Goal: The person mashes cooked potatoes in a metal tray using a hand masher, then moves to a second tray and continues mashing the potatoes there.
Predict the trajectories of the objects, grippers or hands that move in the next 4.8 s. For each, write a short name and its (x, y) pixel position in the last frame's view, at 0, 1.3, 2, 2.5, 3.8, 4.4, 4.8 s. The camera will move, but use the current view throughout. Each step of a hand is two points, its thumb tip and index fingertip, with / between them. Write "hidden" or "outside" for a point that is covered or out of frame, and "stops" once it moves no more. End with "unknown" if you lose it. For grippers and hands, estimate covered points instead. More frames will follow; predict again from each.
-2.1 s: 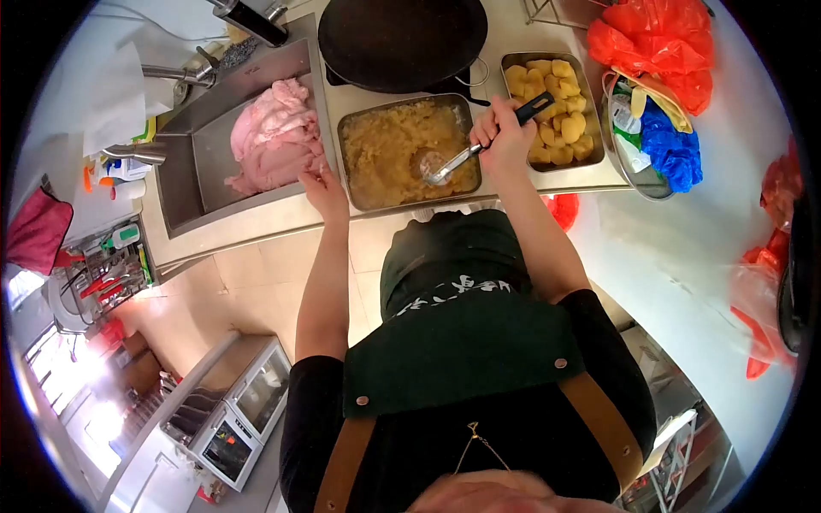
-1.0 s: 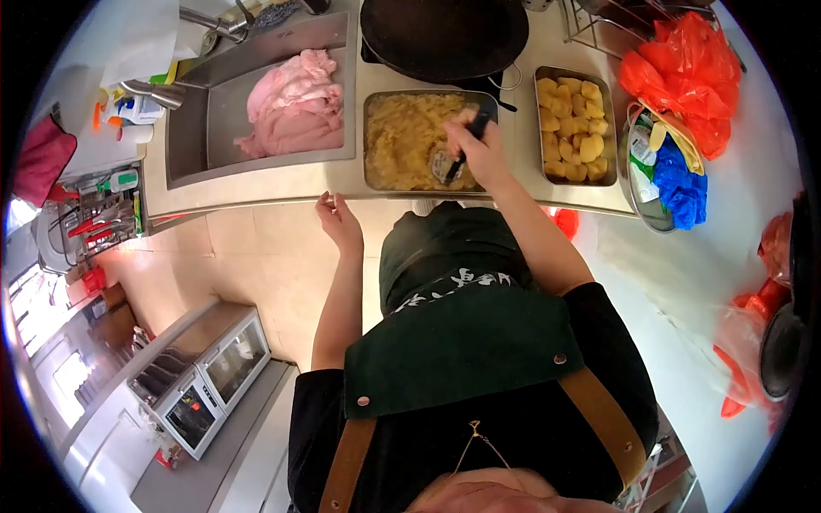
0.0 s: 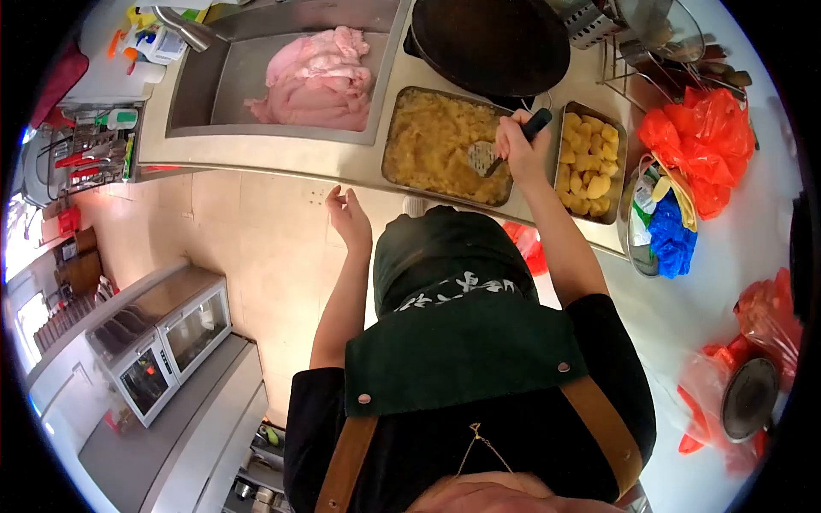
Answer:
metal potato masher with black handle: (505, 145) (495, 160) (445, 162) (426, 168) (450, 141) (424, 127) (472, 142)
left hand: (350, 192)/(341, 189) (352, 211)/(342, 209) (348, 224)/(339, 225) (342, 233)/(333, 234) (344, 224)/(336, 225) (342, 233)/(333, 233) (346, 227)/(337, 226)
right hand: (503, 118)/(513, 139) (485, 153)/(495, 162) (424, 166)/(449, 167) (404, 171)/(422, 170) (433, 130)/(446, 144) (413, 103)/(422, 116) (464, 121)/(474, 141)

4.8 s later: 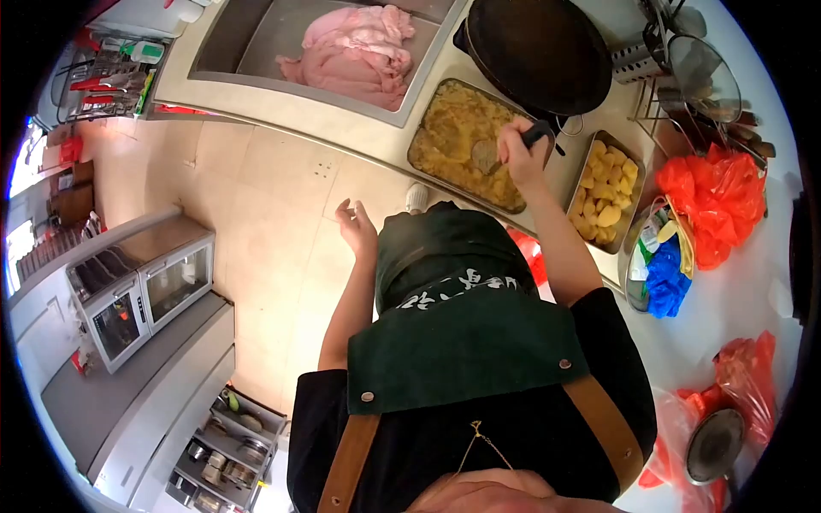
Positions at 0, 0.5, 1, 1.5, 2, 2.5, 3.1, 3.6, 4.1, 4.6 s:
metal potato masher with black handle: (511, 146) (452, 83) (516, 115) (542, 163) (570, 180) (663, 235) (638, 221) (654, 198) (662, 194) (638, 177)
left hand: (358, 203)/(349, 201) (350, 213)/(340, 211) (352, 208)/(343, 207) (390, 179)/(383, 171) (444, 171)/(436, 162) (566, 216)/(563, 194) (561, 216)/(567, 188) stops
right hand: (507, 124)/(513, 145) (429, 67)/(435, 75) (518, 83)/(530, 108) (582, 148)/(581, 162) (610, 167)/(606, 180) (666, 226)/(661, 235) (644, 210)/(641, 221) (658, 185)/(654, 197) (670, 180)/(663, 192) (648, 160)/(645, 172)

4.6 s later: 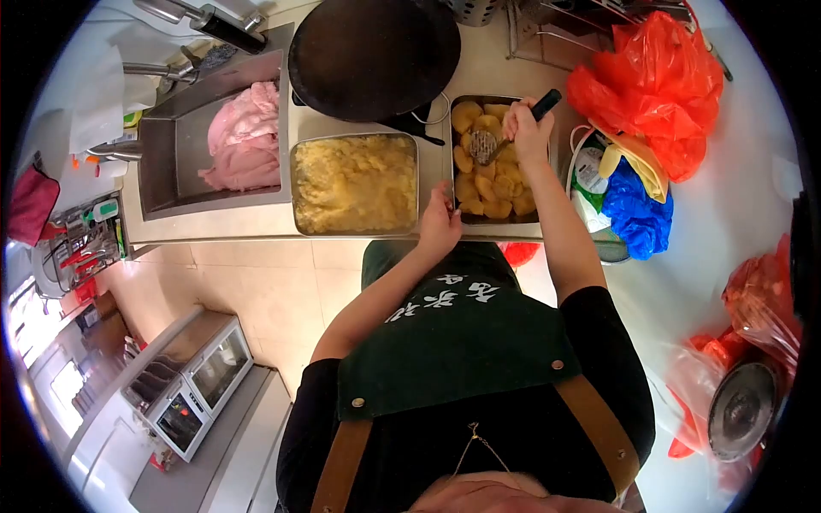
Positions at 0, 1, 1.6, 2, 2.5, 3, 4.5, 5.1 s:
metal potato masher with black handle: (513, 130) (512, 101) (489, 109) (502, 94) (484, 96) (490, 136) (517, 142) (494, 159)
right hand: (515, 103)/(520, 118) (507, 69)/(511, 80) (486, 85)/(491, 99) (493, 62)/(503, 76) (477, 72)/(486, 85) (485, 114)/(493, 133) (517, 121)/(524, 134) (483, 138)/(492, 153)

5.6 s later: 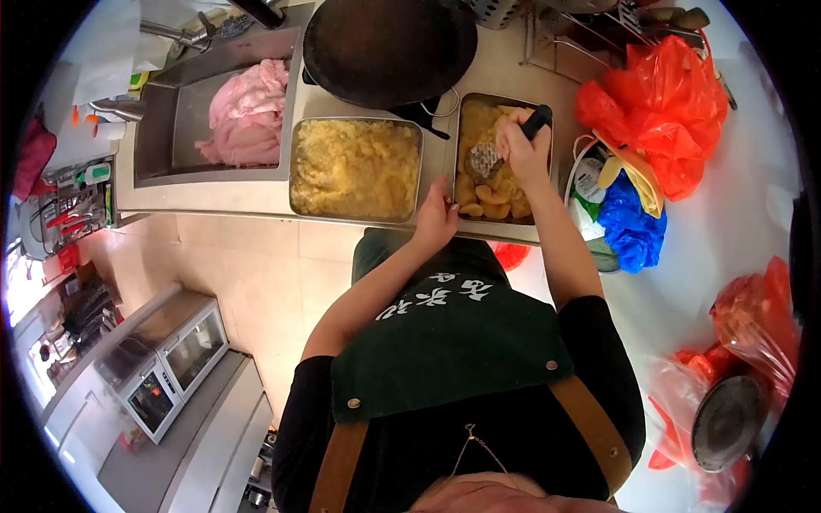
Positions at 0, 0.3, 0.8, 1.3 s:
metal potato masher with black handle: (509, 142) (496, 148) (500, 137) (532, 180)
right hand: (500, 121)/(507, 137) (489, 128)/(493, 143) (496, 114)/(502, 130) (535, 158)/(539, 177)

